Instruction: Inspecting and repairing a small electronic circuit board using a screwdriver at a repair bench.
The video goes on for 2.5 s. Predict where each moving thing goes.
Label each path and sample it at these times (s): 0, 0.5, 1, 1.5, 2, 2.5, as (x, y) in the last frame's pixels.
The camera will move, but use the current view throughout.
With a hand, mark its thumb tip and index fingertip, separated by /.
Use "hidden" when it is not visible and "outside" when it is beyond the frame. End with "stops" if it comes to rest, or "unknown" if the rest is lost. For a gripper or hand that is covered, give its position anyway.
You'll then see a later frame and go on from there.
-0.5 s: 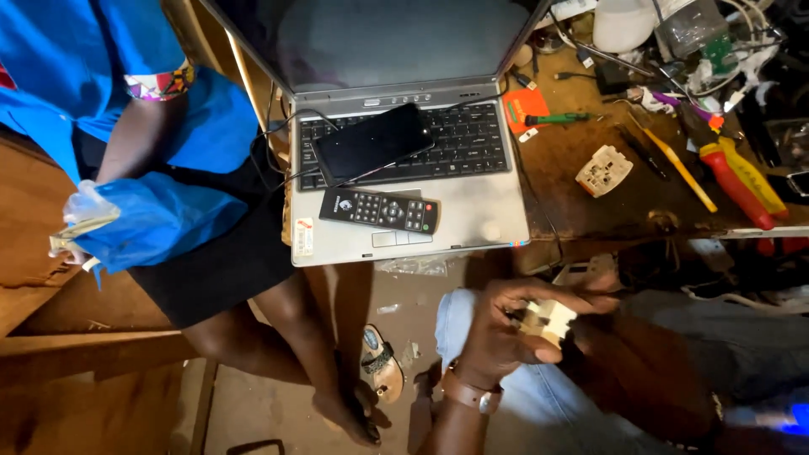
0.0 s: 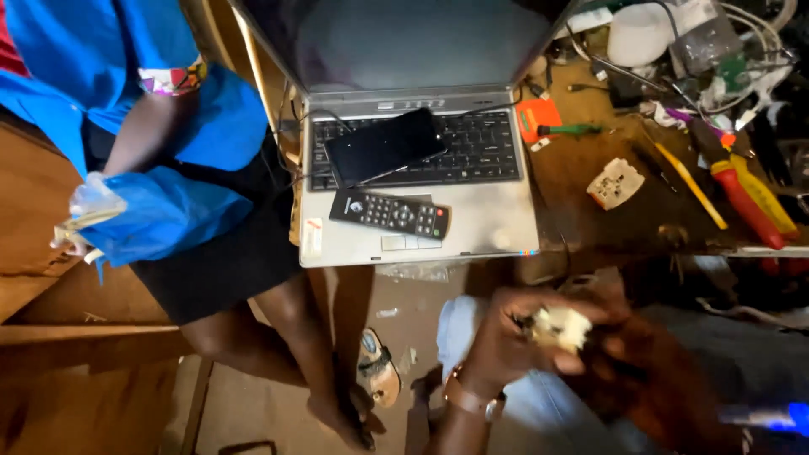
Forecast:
left hand: (585, 368)/(598, 316) (548, 363)/(593, 306) (574, 375)/(597, 312) (577, 377)/(601, 322) (584, 370)/(610, 318) (543, 342)/(596, 295)
right hand: (606, 348)/(593, 323) (584, 357)/(589, 333) (593, 350)/(591, 329) (607, 340)/(590, 317) (592, 355)/(591, 356) (601, 340)/(599, 330)

